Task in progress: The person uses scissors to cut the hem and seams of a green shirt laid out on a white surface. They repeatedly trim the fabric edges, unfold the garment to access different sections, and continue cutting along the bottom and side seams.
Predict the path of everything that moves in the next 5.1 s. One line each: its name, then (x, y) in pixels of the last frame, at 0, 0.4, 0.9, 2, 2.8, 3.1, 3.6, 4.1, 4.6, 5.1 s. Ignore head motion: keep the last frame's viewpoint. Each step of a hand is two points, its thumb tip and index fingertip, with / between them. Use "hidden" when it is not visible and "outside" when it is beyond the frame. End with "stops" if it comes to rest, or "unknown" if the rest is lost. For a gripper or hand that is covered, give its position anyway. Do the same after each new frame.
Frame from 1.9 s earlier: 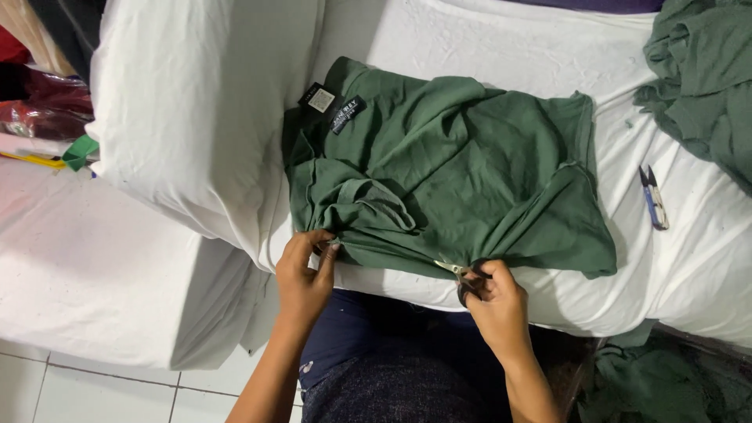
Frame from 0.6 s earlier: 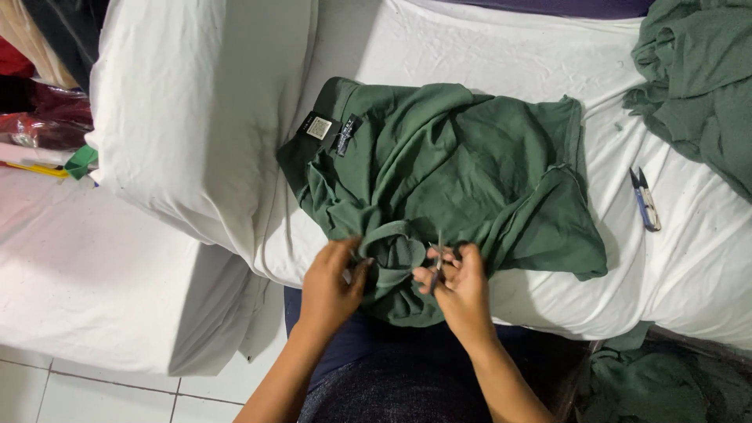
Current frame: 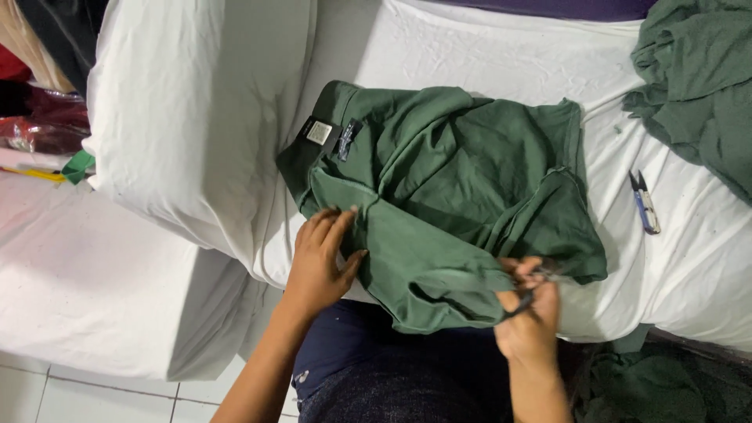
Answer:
green shirt with black tag: (441, 200) (441, 199) (447, 178) (461, 163) (428, 158) (419, 162) (422, 159) (421, 156) (421, 153) (427, 159)
black-handled scissors: (535, 284) (552, 273) (491, 165) (523, 137) (587, 257) (462, 273) (513, 295) (546, 305) (461, 285) (503, 302)
left hand: (364, 251)/(353, 209) (330, 225)/(332, 169) (318, 114)/(314, 102) (357, 112)/(355, 97) (334, 264)/(341, 238) (345, 272)/(347, 247) (338, 279)/(360, 255) (379, 244)/(368, 215) (376, 266)/(364, 250) (348, 247)/(322, 223)
right hand: (496, 285)/(519, 273) (516, 272)/(538, 262) (482, 169)/(503, 158) (530, 147)/(548, 137) (576, 269)/(603, 252) (460, 269)/(482, 259) (503, 296)/(524, 283) (498, 297)/(533, 261) (460, 280)/(460, 269) (472, 310)/(498, 286)

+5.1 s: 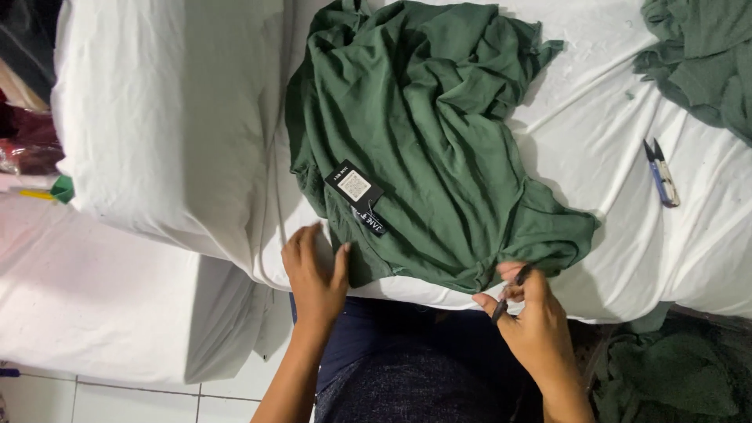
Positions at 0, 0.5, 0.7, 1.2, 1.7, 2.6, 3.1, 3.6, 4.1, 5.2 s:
black-handled scissors: (510, 291) (393, 226) (401, 214) (409, 244) (433, 246) (392, 267) (374, 270) (374, 267) (373, 275) (446, 222)
left hand: (346, 246)/(317, 223) (343, 229)/(328, 211) (341, 237)/(329, 222) (375, 243)/(343, 216) (355, 227)/(337, 206) (334, 226)/(339, 235) (348, 234)/(338, 227) (350, 236)/(340, 231) (351, 236)/(340, 231) (360, 220)/(361, 212)
right hand: (478, 301)/(504, 275) (375, 239)/(402, 216) (390, 225)/(403, 210) (379, 251)/(406, 233) (397, 248)/(415, 235) (380, 300)/(394, 287) (378, 274)/(374, 297) (382, 270)/(376, 296) (374, 283)/(384, 303) (416, 232)/(436, 222)

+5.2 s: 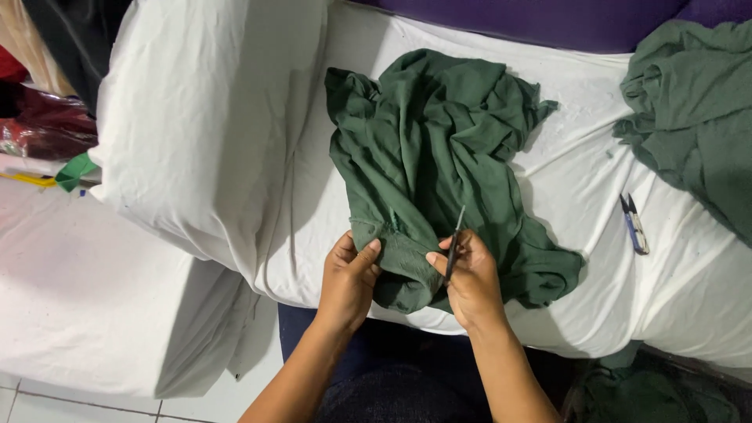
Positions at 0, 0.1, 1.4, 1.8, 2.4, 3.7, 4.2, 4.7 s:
black-handled scissors: (454, 247) (445, 248) (420, 274) (420, 270) (422, 270) (414, 275) stops
left hand: (379, 237)/(379, 229) (380, 240)/(377, 233) (378, 242)/(361, 224) stops
right hand: (425, 254)/(444, 246) (422, 256)/(440, 250) (411, 294)/(443, 282) (410, 287)/(439, 278) (416, 285)/(441, 287) (402, 292)/(434, 290) (408, 296)/(440, 297) (401, 297)/(435, 297)

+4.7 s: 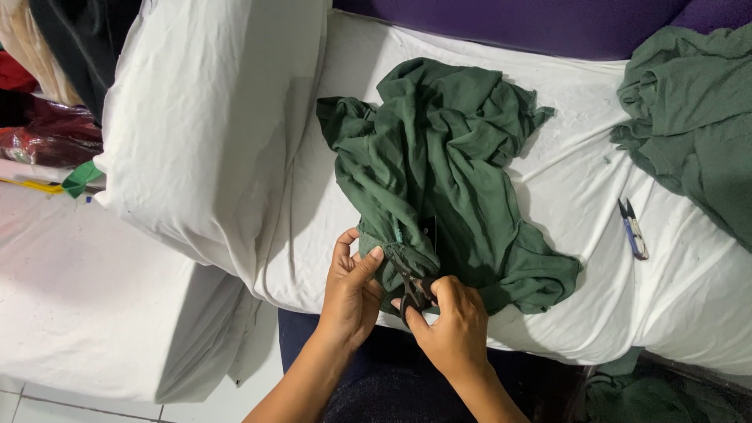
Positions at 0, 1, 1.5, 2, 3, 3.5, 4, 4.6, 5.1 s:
green shirt with black tag: (438, 188) (438, 185) (439, 185) (436, 187) (446, 187) (453, 197) (451, 199) (460, 202) (423, 202)
black-handled scissors: (410, 286) (411, 282) (422, 283) (427, 268) (472, 267) (506, 256) (478, 278) (371, 275) (505, 261)
left hand: (379, 252)/(361, 234) (379, 253)/(361, 235) (381, 255)/(360, 235) (385, 263)/(355, 236) (384, 233)/(369, 208) (386, 243)/(389, 235) (386, 264)/(379, 257) (379, 227)/(396, 222) (303, 217)/(260, 194)
right hand: (398, 303)/(431, 302) (402, 298)/(430, 297) (404, 302)/(438, 301) (410, 287)/(429, 292) (448, 263)/(466, 262) (468, 265)/(487, 259) (447, 286)/(465, 279) (361, 284)/(372, 269) (505, 274)/(522, 269)

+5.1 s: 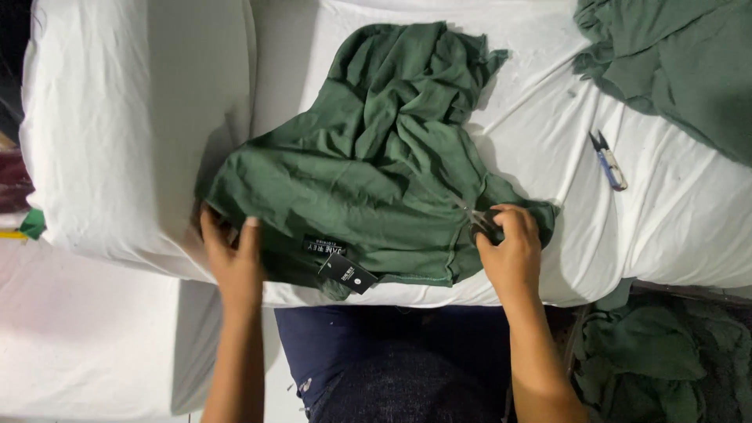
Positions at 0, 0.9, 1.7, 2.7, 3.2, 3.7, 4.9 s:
green shirt with black tag: (382, 176) (377, 184) (377, 187) (378, 184) (383, 178) (387, 173) (402, 162)
black-handled scissors: (479, 220) (460, 236) (462, 266) (505, 257) (594, 303) hidden (594, 238)
left hand: (260, 216)/(212, 201) (350, 297)/(340, 297) (326, 276)/(307, 263) (338, 284)/(324, 262) (392, 295)/(388, 273) (397, 272)/(399, 276) (333, 224)/(362, 210)
right hand: (482, 232)/(496, 224) (436, 245)/(458, 245) (430, 274)/(461, 250) (473, 256)/(488, 250) (572, 339)/(529, 291) outside/(738, 389) (556, 239)/(602, 227)

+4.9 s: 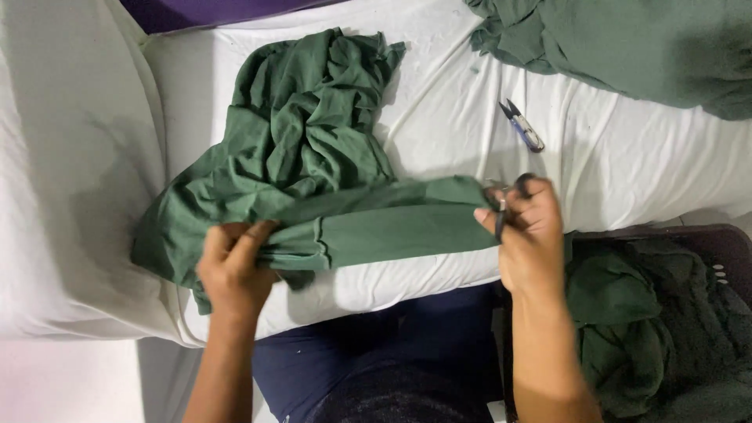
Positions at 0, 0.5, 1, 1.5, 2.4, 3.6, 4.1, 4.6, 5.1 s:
black-handled scissors: (505, 202) (479, 236) (526, 253) (499, 182) (448, 200) (442, 195) (485, 202) (496, 233) (460, 236)
left hand: (258, 246)/(280, 225) (340, 265)/(345, 256) (327, 275)/(333, 265) (259, 213)/(267, 213) (310, 245)/(321, 223) (374, 232)/(357, 190) (361, 246)/(345, 204) (430, 309)/(426, 263) (369, 243)/(373, 238)
right hand: (472, 211)/(511, 190) (453, 243)/(487, 231) (492, 249)/(521, 240) (460, 192)/(492, 175) (429, 214)/(460, 198) (428, 197)/(452, 191) (456, 195)/(490, 186) (469, 238)/(492, 210) (435, 239)/(449, 223)

